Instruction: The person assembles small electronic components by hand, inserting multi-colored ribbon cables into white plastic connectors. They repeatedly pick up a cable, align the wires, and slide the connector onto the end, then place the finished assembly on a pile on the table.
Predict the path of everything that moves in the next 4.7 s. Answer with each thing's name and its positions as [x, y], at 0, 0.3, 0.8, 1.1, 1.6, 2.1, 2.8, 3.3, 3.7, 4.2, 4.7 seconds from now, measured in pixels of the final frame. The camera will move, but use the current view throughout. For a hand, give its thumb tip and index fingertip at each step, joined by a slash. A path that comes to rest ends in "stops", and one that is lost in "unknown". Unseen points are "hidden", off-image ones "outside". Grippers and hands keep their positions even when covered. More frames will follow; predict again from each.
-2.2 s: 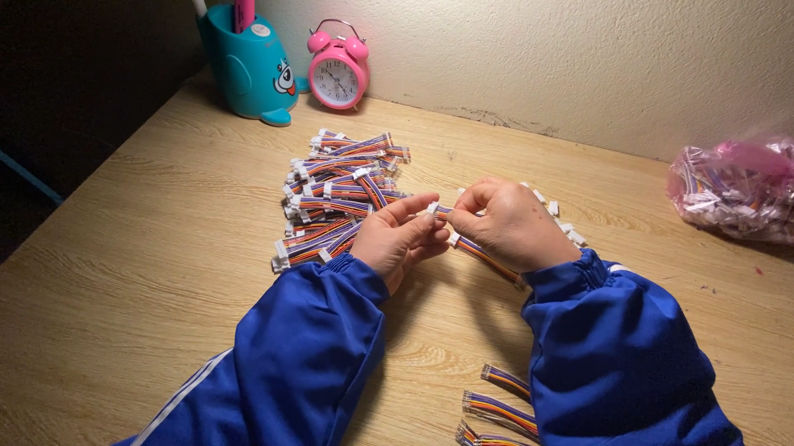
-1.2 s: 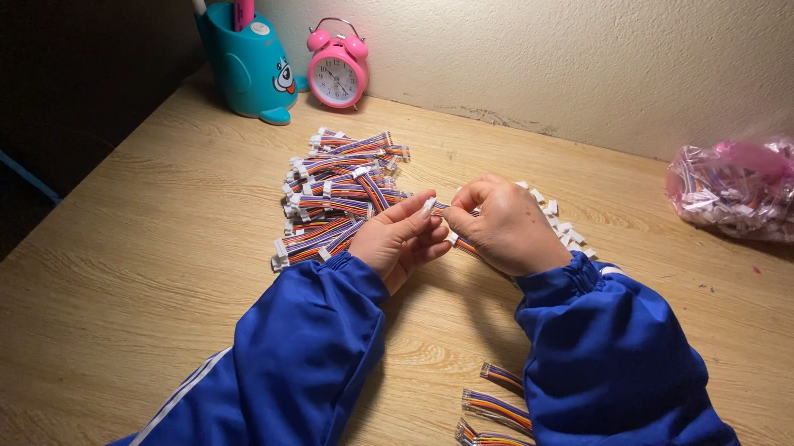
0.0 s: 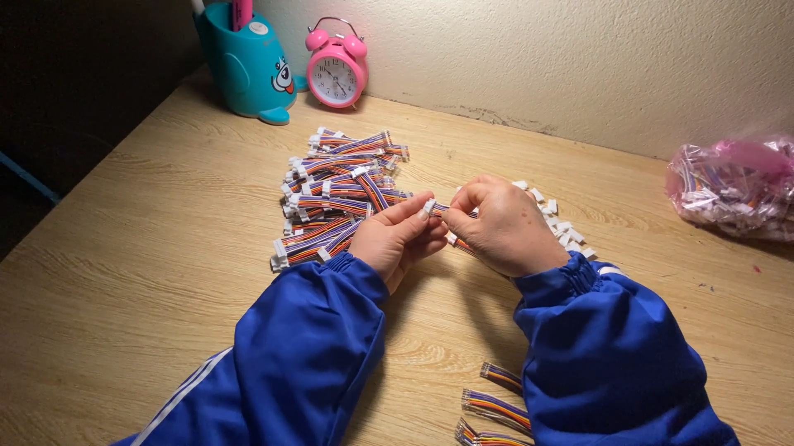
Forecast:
multi-colored ribbon cable: [442, 211] [441, 209] [441, 209] [441, 208] [441, 209] [434, 209] [435, 208] [466, 251] [478, 258] [477, 260] [477, 275]
white plastic connector: [429, 207] [429, 204] [428, 203] [428, 202] [430, 203] [421, 204] [424, 204] [458, 243] [469, 253] [464, 252] [463, 263]
left hand: [427, 214]/[431, 194] [436, 218]/[431, 193] [428, 210]/[429, 190] [428, 208]/[428, 191] [427, 205]/[430, 193] [429, 209]/[421, 192] [438, 210]/[427, 190] [471, 250]/[464, 221] [473, 263]/[472, 236] [459, 259]/[461, 241] [461, 266]/[463, 247]
right hand: [447, 217]/[454, 225] [447, 216]/[456, 225] [448, 214]/[453, 222] [445, 217]/[454, 224] [446, 213]/[454, 223] [440, 218]/[448, 228] [436, 217]/[446, 192] [456, 266]/[461, 268] [465, 277]/[471, 276] [469, 278]/[473, 276] [467, 287]/[471, 290]

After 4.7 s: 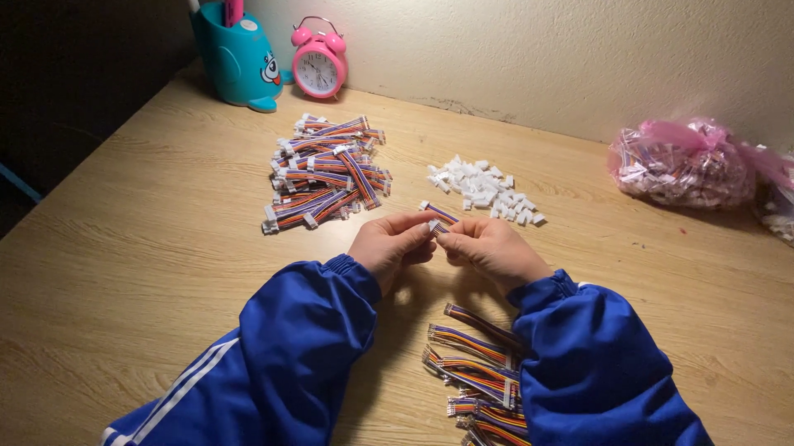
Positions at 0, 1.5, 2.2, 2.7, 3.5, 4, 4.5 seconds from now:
right hand: [434, 241]/[438, 245] [445, 245]/[445, 245] [444, 248]/[447, 249] [447, 252]/[451, 251] stops

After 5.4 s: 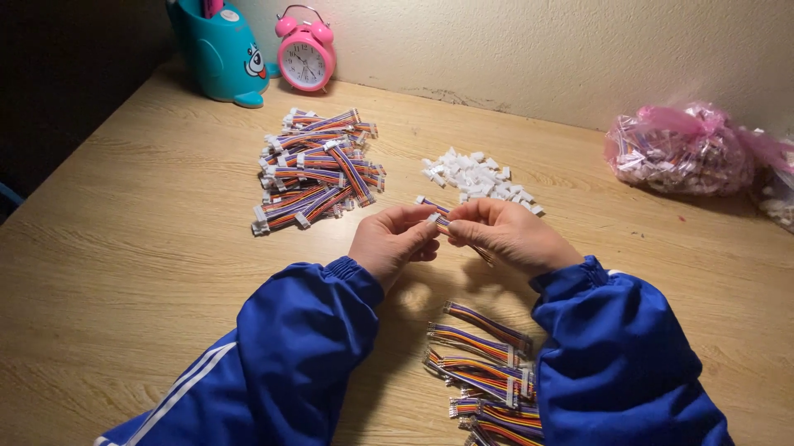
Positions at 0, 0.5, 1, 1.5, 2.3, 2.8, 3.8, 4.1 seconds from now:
multi-colored ribbon cable: [459, 234] [450, 225] [450, 222] [460, 236] [460, 238] [450, 232] [445, 222] [446, 223]
right hand: [442, 228]/[445, 221] [446, 237]/[448, 231] [442, 238]/[447, 229] [444, 238]/[451, 239] [445, 240]/[453, 242] [444, 245]/[447, 250] [446, 229]/[450, 235] [445, 235]/[448, 239]

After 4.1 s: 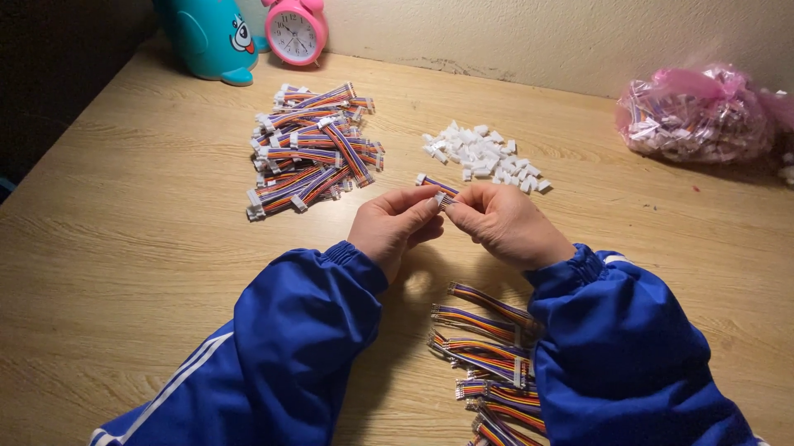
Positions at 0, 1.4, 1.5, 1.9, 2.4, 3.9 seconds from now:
multi-colored ribbon cable: [449, 202] [449, 205] [450, 205] [452, 208] [441, 192] [417, 162]
white plastic connector: [440, 198] [440, 201] [439, 201] [443, 205] [431, 190] [406, 162]
left hand: [437, 203]/[435, 190] [437, 206]/[436, 191] [438, 206]/[435, 191] [440, 208]/[439, 192] [429, 195]/[428, 181] [402, 163]/[403, 154]
right hand: [448, 214]/[451, 219] [446, 219]/[453, 226] [445, 222]/[453, 226] [450, 223]/[457, 228] [439, 204]/[447, 210] [418, 165]/[419, 171]

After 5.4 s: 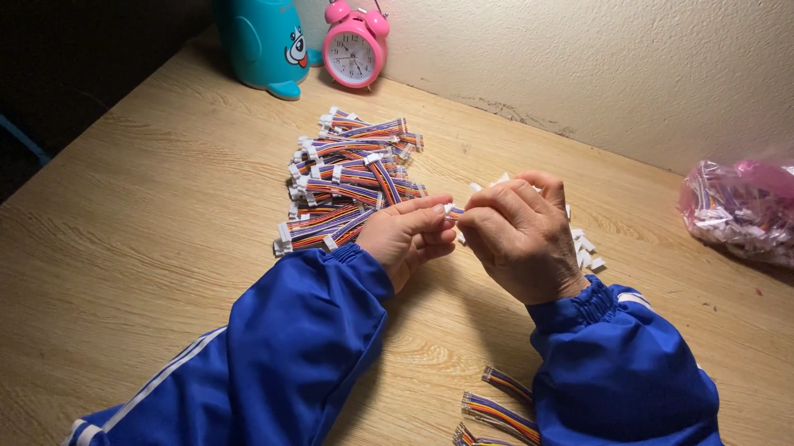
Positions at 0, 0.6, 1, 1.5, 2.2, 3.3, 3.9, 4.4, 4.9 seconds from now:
multi-colored ribbon cable: [458, 213] [459, 219] [457, 215] [459, 218] [459, 219] [480, 243] [465, 228] [467, 236] [478, 253]
white plastic connector: [448, 209] [452, 215] [450, 211] [452, 214] [452, 215] [452, 214] [453, 220] [458, 228] [460, 233]
left hand: [444, 208]/[449, 197] [448, 215]/[450, 203] [446, 211]/[448, 201] [448, 215]/[450, 203] [448, 215]/[451, 205] [455, 214]/[454, 208] [457, 216]/[455, 213] [458, 224]/[456, 223] [458, 226]/[453, 230]
right hand: [459, 212]/[466, 230] [464, 218]/[469, 232] [461, 214]/[467, 224] [454, 220]/[467, 240] [461, 214]/[465, 231] [463, 239]/[462, 234] [471, 224]/[464, 228] [470, 234]/[465, 240] [468, 241]/[470, 247]

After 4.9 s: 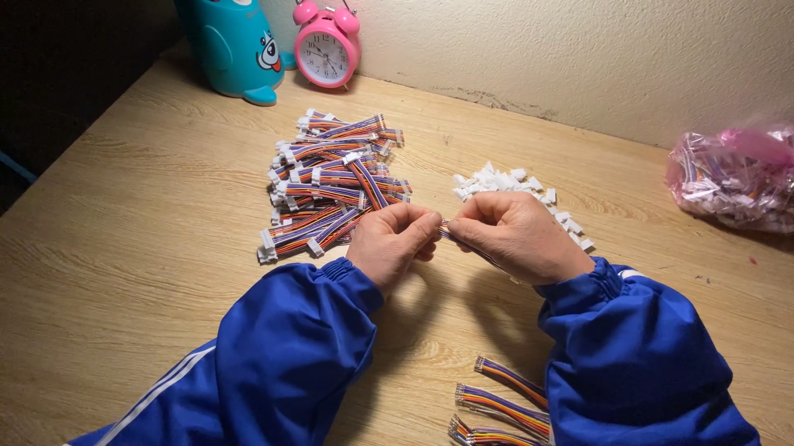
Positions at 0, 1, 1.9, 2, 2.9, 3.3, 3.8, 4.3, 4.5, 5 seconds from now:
multi-colored ribbon cable: [462, 243] [462, 243] [457, 237] [456, 236] [447, 228] [444, 228] [457, 226] [459, 227] [464, 220] [470, 220]
white plastic connector: [443, 224] [440, 220] [441, 222] [440, 222] [440, 220] [437, 221] [429, 210] hidden hidden hidden
left hand: [440, 217]/[437, 222] [440, 218]/[441, 216] [442, 217]/[439, 211] [441, 217]/[438, 211] [437, 215]/[436, 212] [436, 219]/[435, 216] [427, 203]/[430, 204] [445, 212]/[438, 212] [432, 205]/[430, 208] [434, 209]/[435, 216]
right hand: [451, 232]/[454, 238] [451, 231]/[450, 236] [457, 224]/[458, 229] [456, 225]/[458, 230] [448, 230]/[449, 234] [445, 232]/[449, 238] [460, 229]/[462, 233] [468, 235]/[467, 234] [468, 228]/[467, 224] [482, 212]/[484, 218]

